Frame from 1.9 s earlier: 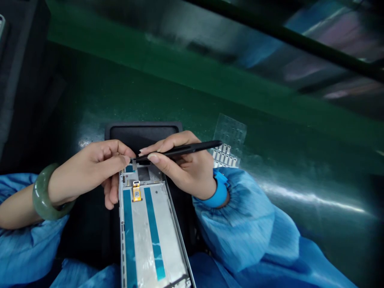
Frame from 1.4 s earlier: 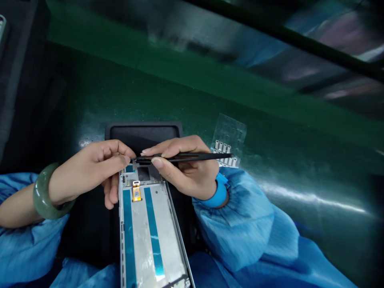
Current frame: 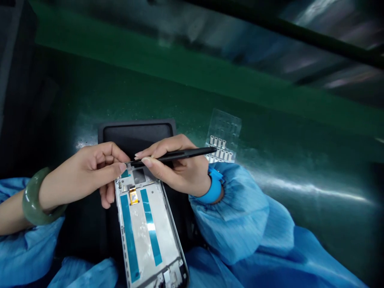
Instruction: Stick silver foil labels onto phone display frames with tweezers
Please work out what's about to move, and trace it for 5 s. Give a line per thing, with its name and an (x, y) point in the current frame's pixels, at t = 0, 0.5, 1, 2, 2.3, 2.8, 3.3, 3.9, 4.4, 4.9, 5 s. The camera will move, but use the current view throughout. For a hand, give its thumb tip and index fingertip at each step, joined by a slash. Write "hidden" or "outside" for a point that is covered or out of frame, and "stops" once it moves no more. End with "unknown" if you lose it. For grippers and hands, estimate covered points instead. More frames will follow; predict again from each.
black tweezers: (174, 156) (172, 155) (170, 157) (179, 156) (173, 157) (170, 150) (181, 149) (173, 154) (164, 148) (162, 146) (161, 145)
phone display frame with blue strips: (146, 222) (146, 221) (148, 212) (149, 211) (149, 211) (150, 211) (150, 209) (148, 223) (147, 223) stops
left hand: (130, 166)/(128, 167) (133, 170)/(128, 169) (129, 172)/(125, 169) (129, 170)/(126, 171) (129, 172)/(126, 171) (132, 170)/(128, 168) (134, 168)/(132, 164) (129, 158)/(127, 165) (129, 159)/(124, 166) (129, 155)/(122, 157) (128, 155)/(121, 155)
right hand: (143, 165)/(149, 156) (141, 165)/(146, 158) (140, 167)/(146, 159) (144, 164)/(154, 156) (141, 169)/(147, 158) (142, 159)/(149, 151) (148, 161)/(154, 148) (144, 157)/(148, 152) (141, 153)/(141, 150) (136, 154)/(141, 149) (137, 153)/(142, 148)

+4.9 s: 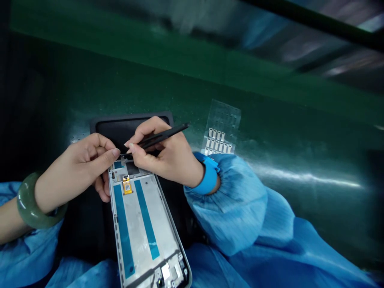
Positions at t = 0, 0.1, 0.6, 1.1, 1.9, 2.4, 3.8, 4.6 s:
black tweezers: (156, 139) (155, 139) (158, 139) (150, 133) (143, 122) (147, 124) (144, 123) (206, 100)
phone display frame with blue strips: (140, 219) (140, 219) (143, 220) (147, 218) (149, 216) (149, 216) (149, 217) (141, 195)
left hand: (123, 151)/(116, 153) (122, 151)/(115, 152) (123, 151)/(117, 151) (123, 151)/(117, 151) (121, 152)/(117, 150) (121, 152)/(117, 150) (122, 151)/(118, 151) (121, 150)/(124, 146)
right hand: (129, 149)/(134, 143) (130, 148)/(135, 143) (128, 149)/(134, 141) (123, 146)/(128, 139) (117, 142)/(125, 132) (122, 138)/(129, 132) (119, 142)/(128, 131) (183, 88)/(159, 86)

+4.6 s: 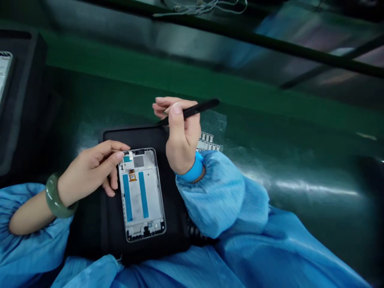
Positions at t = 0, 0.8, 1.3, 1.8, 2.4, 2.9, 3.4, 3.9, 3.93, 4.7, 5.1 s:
black tweezers: (188, 112) (159, 121) (162, 116) (154, 121) (218, 77) (267, 91) (259, 137) (249, 134) (247, 134) (243, 135) (237, 132)
phone display frame with blue strips: (142, 193) (140, 192) (140, 192) (140, 192) (167, 61) (193, 34) stops
black foam tray: (142, 193) (142, 193) (142, 193) (141, 193) (170, 67) (200, 40) stops
phone display frame with yellow tab: (3, 76) (3, 76) (3, 76) (3, 76) (3, 76) outside (112, 168) (143, 196) stops
black foam tray: (13, 100) (13, 100) (13, 100) (13, 100) (13, 100) (11, 112) (109, 158) (138, 195) stops
left hand: (125, 152)/(127, 150) (120, 164)/(128, 154) (124, 161)/(121, 152) (115, 158)/(126, 155) (19, 192)/outside (18, 175)/(12, 168) (126, 210)/(128, 204) (197, 221)/(202, 194) (199, 214)/(205, 187) (208, 201)/(210, 178) (202, 197)/(210, 178)
right hand: (171, 104)/(155, 103) (149, 127)/(153, 120) (155, 120)/(152, 116) (146, 125)/(148, 118) (208, 80)/(207, 86) (253, 89)/(235, 92) (247, 129)/(240, 129) (232, 127)/(233, 131) (231, 127)/(233, 131) (227, 128)/(230, 132) (222, 125)/(224, 129)

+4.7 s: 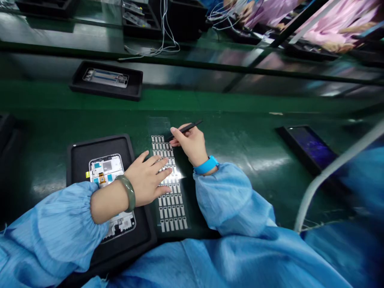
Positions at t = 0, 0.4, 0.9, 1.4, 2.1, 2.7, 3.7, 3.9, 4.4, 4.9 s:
black tweezers: (184, 130) (180, 130) (178, 129) (180, 127) (139, 135) (133, 134) (115, 139) stops
small silver foil label: hidden hidden hidden (164, 137) (110, 157) (108, 155) (98, 163) (98, 164) (99, 164) (101, 164)
left hand: (172, 188)/(173, 170) (168, 187)/(173, 170) (168, 187)/(173, 170) (167, 187)/(173, 170) (114, 163)/(112, 167) (99, 170)/(98, 161) (97, 182)/(99, 171) (97, 182)/(100, 171) (97, 182)/(99, 171) (96, 180)/(105, 170)
right hand: (171, 127)/(177, 130) (168, 127)/(173, 130) (166, 127)/(171, 130) (168, 125)/(172, 130) (117, 140)/(128, 141) (113, 138)/(123, 139) (99, 150)/(108, 148) stops

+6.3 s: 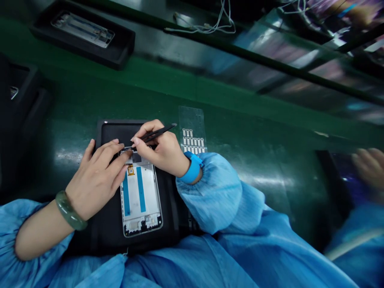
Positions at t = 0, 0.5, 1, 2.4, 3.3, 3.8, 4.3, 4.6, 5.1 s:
black tweezers: (153, 135) (153, 136) (153, 142) (149, 143) (152, 136) (155, 134) (155, 134) (153, 135) (149, 132)
right hand: (135, 140)/(138, 137) (136, 139)/(138, 138) (135, 143)/(136, 143) (130, 146)/(133, 144) (135, 140)/(138, 138) (135, 138)/(140, 136) (137, 138)/(142, 136) (136, 139)/(139, 138) (134, 138)/(135, 137)

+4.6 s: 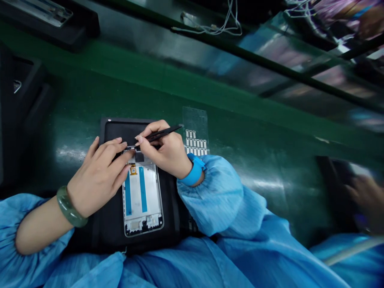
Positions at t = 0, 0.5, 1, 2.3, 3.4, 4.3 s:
black tweezers: (157, 135) (153, 131) (152, 134) (154, 134) (143, 146) (194, 99)
phone display frame with yellow tab: (143, 190) (143, 190) (143, 190) (143, 190) (143, 190) (147, 143)
black foam tray: (139, 186) (139, 186) (139, 186) (139, 186) (139, 186) (149, 137)
left hand: (127, 167)/(134, 152) (127, 167)/(134, 152) (127, 167)/(133, 153) (127, 166)/(133, 152) (126, 167)/(131, 155) (118, 160)/(128, 142)
right hand: (139, 139)/(143, 138) (138, 137)/(139, 136) (137, 139)/(139, 138) (135, 138)/(139, 137) (134, 145)/(130, 146) (183, 99)/(186, 103)

